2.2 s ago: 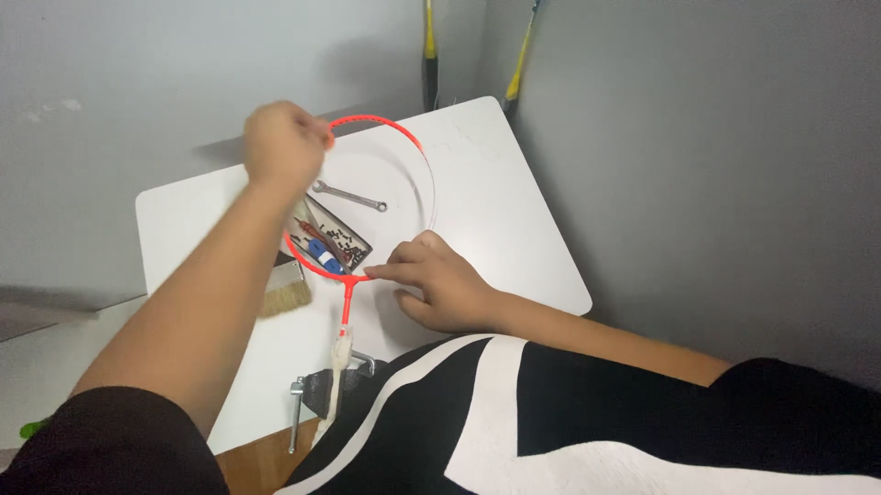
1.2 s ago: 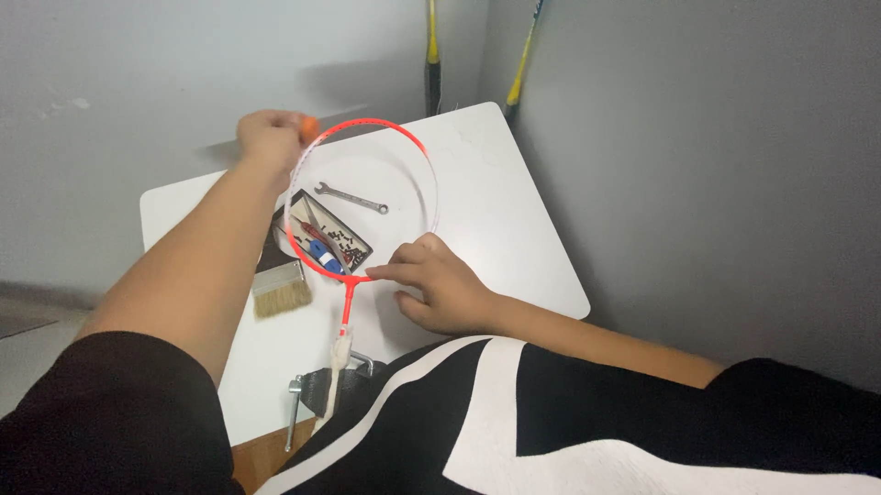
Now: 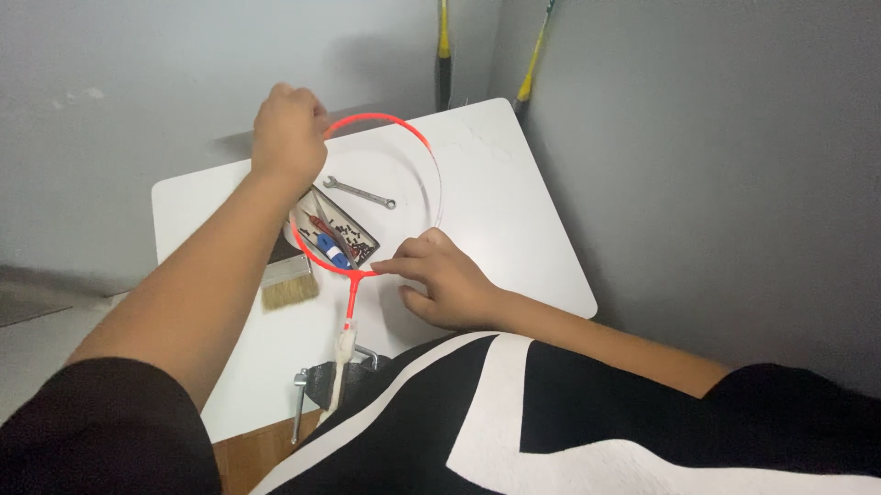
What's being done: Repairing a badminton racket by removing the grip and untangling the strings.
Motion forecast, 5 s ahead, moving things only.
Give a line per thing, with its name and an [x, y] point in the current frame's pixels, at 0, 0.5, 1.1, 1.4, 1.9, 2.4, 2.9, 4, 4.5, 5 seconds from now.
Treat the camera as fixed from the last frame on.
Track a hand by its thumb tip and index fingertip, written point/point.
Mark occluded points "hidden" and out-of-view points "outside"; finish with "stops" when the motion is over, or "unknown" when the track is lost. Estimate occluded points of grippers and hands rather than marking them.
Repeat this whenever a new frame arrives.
small orange-handled tool: [324, 130] [314, 126] [336, 128] [290, 125] [285, 226] [271, 223] [257, 220] [423, 140] [432, 137] [416, 216]
left hand: [324, 113]/[318, 110] [299, 108]/[306, 115] [334, 122]/[329, 121] [281, 115]/[274, 112] [272, 220]/[280, 221] [305, 223]/[302, 217] [238, 217]/[253, 216] [421, 124]/[411, 127] [430, 119]/[417, 121] [414, 202]/[407, 201]
right hand: [409, 292]/[377, 271] [407, 293]/[379, 271] [410, 292]/[379, 269] [410, 291]/[376, 267] [400, 291]/[378, 275] [399, 295]/[372, 273] [402, 293]/[376, 272] [409, 296]/[369, 268] [411, 301]/[372, 269] [458, 247]/[447, 241]

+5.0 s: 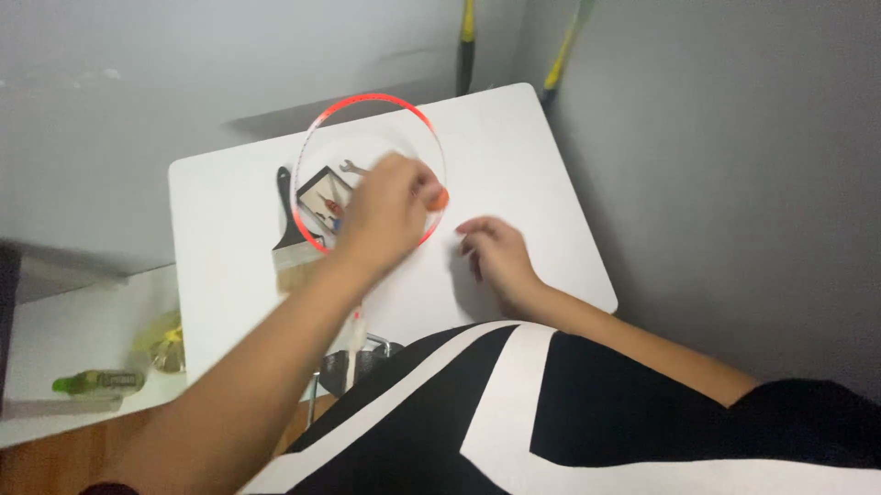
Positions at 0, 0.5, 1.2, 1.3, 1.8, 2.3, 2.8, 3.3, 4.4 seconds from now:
small orange-handled tool: [436, 199] [427, 212] [407, 213] [404, 213] [390, 214] stops
left hand: [433, 188]/[425, 186] [430, 207]/[427, 206] [364, 203]/[355, 203] [374, 209]/[365, 206] [337, 186]/[334, 179] [352, 207]/[340, 200] [360, 203]/[351, 208] stops
right hand: [473, 236]/[463, 229] [446, 278]/[434, 281] [445, 279]/[434, 283] [445, 280]/[434, 282] [446, 284]/[435, 286] [447, 286]/[435, 285] [448, 284]/[436, 284] [444, 287]/[432, 278] [472, 279]/[483, 282]

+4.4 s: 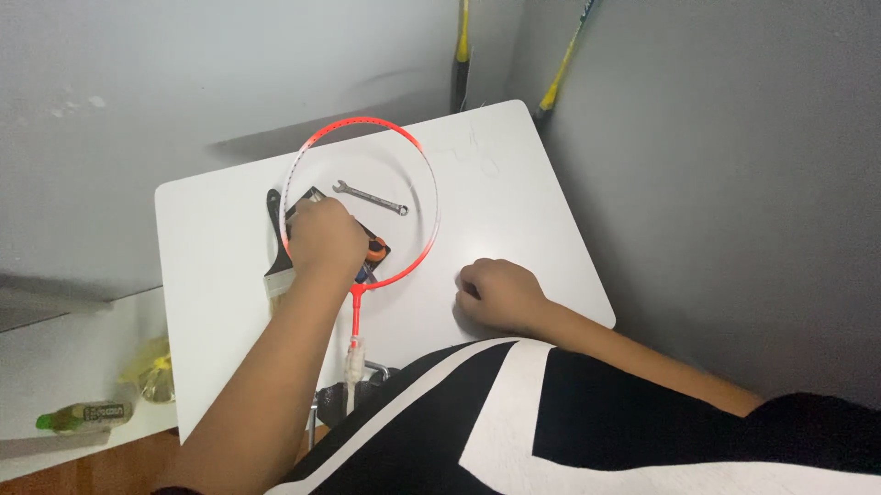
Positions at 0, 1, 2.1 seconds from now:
metal tweezers: hidden [309, 178] [433, 238]
left hand: [351, 225]/[337, 226] [319, 192]/[312, 175] [440, 234]/[424, 216]
right hand: [462, 297]/[473, 300] [457, 291]/[467, 297] [446, 247]/[437, 233]

